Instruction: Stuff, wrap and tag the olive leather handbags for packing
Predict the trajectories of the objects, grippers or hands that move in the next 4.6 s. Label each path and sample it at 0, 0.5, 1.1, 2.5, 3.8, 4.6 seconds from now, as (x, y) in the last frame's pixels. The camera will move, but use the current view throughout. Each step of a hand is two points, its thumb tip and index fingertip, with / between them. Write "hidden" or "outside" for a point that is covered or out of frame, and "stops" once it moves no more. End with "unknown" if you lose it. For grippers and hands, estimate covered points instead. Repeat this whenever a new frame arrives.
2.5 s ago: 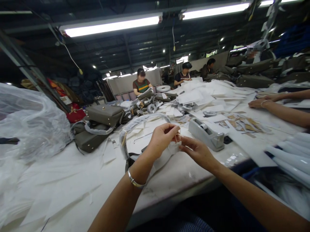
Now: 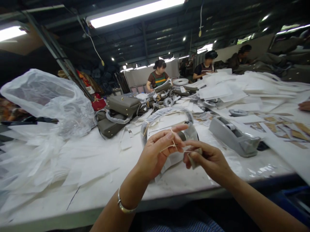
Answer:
brown hang tag with string: (195, 158) (173, 139) (160, 136) (165, 141) hidden hidden
folded olive handbag wrapped in white: (170, 150) (170, 150) (163, 149) (165, 152) (164, 148) (168, 144)
left hand: (174, 135)/(180, 145) (136, 132)/(139, 131) (152, 138)/(152, 131) (143, 133)/(143, 132) (141, 150)/(136, 136) (141, 155)/(131, 144)
right hand: (188, 151)/(181, 144) (164, 136)/(163, 140) (150, 129)/(150, 132) (158, 142)/(152, 133) (142, 146)/(142, 143) (147, 143)/(140, 138)

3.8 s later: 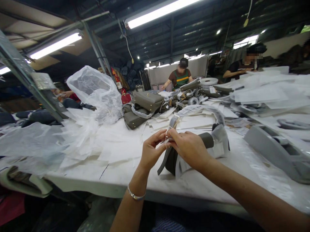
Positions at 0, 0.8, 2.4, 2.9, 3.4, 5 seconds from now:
folded olive handbag wrapped in white: (194, 147) (197, 144) (187, 149) (191, 145) (195, 138) (202, 133)
coiled strap in plastic wrap: hidden hidden (257, 98) (241, 101) (246, 93) (194, 109)
left hand: (170, 143)/(165, 130) (168, 149)/(159, 137) (162, 149)/(166, 159) unknown
right hand: (170, 140)/(170, 137) (177, 138)/(170, 132) (229, 147)/(226, 138) (237, 106)/(240, 103) (243, 105)/(245, 104) (303, 126)/(293, 124)

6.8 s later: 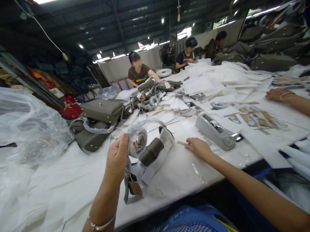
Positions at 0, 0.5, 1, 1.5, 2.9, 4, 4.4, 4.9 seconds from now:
brown hang tag with string: (135, 188) (130, 195) (130, 200) (129, 203) (128, 206) hidden hidden hidden
folded olive handbag wrapped in white: (151, 157) (148, 160) (145, 164) (145, 164) (146, 168) (147, 156) (147, 157) (147, 160)
coiled strap in plastic wrap: (138, 141) (135, 144) (137, 147) (138, 147) (139, 149) (139, 146) (140, 147) (139, 144)
small paper strip: (182, 144) (182, 147) (142, 144) (144, 152) (139, 150) (139, 146) stops
left hand: (125, 135)/(134, 144) (126, 133)/(134, 146) (132, 139)/(134, 153) (134, 143)/(140, 146) (139, 150)/(139, 143) (137, 153)/(138, 148) (139, 156)/(142, 148) (139, 157)/(141, 148)
right hand: (188, 147)/(188, 145) (182, 146)/(182, 146) (144, 149)/(145, 150) (145, 140)/(139, 145) (144, 151)/(144, 153) (144, 146)/(143, 152) stops

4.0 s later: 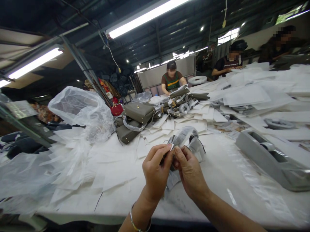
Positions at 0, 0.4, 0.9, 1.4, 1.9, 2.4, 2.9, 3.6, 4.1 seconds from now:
folded olive handbag wrapped in white: (179, 159) (180, 159) (179, 160) (178, 163) (172, 163) (170, 164) (171, 163) (181, 163) (180, 163)
coiled strap in plastic wrap: (172, 147) (173, 148) (172, 144) (168, 145) (155, 147) (152, 149) (156, 146) (173, 143) (174, 147)
piece of clear tape: hidden hidden hidden hidden hidden outside (272, 177) (173, 148) (175, 151)
left hand: (171, 153)/(173, 148) (171, 155)/(176, 149) (172, 157)/(175, 150) (172, 151)/(170, 146) (172, 148)/(164, 141) (172, 146)/(164, 140) (172, 147)/(165, 141) (173, 153)/(170, 146) (175, 154)/(171, 149)
right hand: (177, 148)/(175, 154) (177, 148)/(176, 154) (177, 148)/(175, 154) (176, 148)/(170, 146) (288, 154)/(289, 155) outside (277, 175)/(272, 176) (175, 151)/(177, 155) (176, 151)/(183, 160)

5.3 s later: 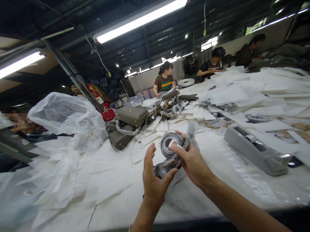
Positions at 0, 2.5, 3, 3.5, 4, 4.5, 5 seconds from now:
folded olive handbag wrapped in white: (174, 164) (190, 98) stops
coiled strap in plastic wrap: (170, 145) (192, 93) stops
olive handbag with gold clasp: (132, 117) hidden (130, 111) (179, 165) (185, 168) (186, 168) (184, 169)

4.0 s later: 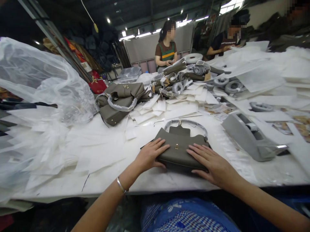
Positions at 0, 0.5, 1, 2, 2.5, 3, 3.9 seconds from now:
olive handbag with gold clasp: (180, 150) (180, 149) (177, 150) (172, 151) (176, 155) (173, 149) (180, 149)
white protective wrapping sheet: hidden hidden (129, 148) (138, 149) (139, 144) (172, 149) (180, 150)
left hand: (165, 169)/(169, 147) (171, 166)/(178, 154) (176, 176)/(178, 162) (174, 173)/(176, 160) (174, 174)/(177, 160) (173, 174)/(177, 162) (175, 177)/(176, 172)
right hand: (196, 169)/(188, 152) (198, 163)/(183, 154) (167, 156)/(163, 156) (144, 144)/(140, 141) (143, 144)/(142, 142) (180, 164)/(176, 160) (181, 169)/(171, 157)

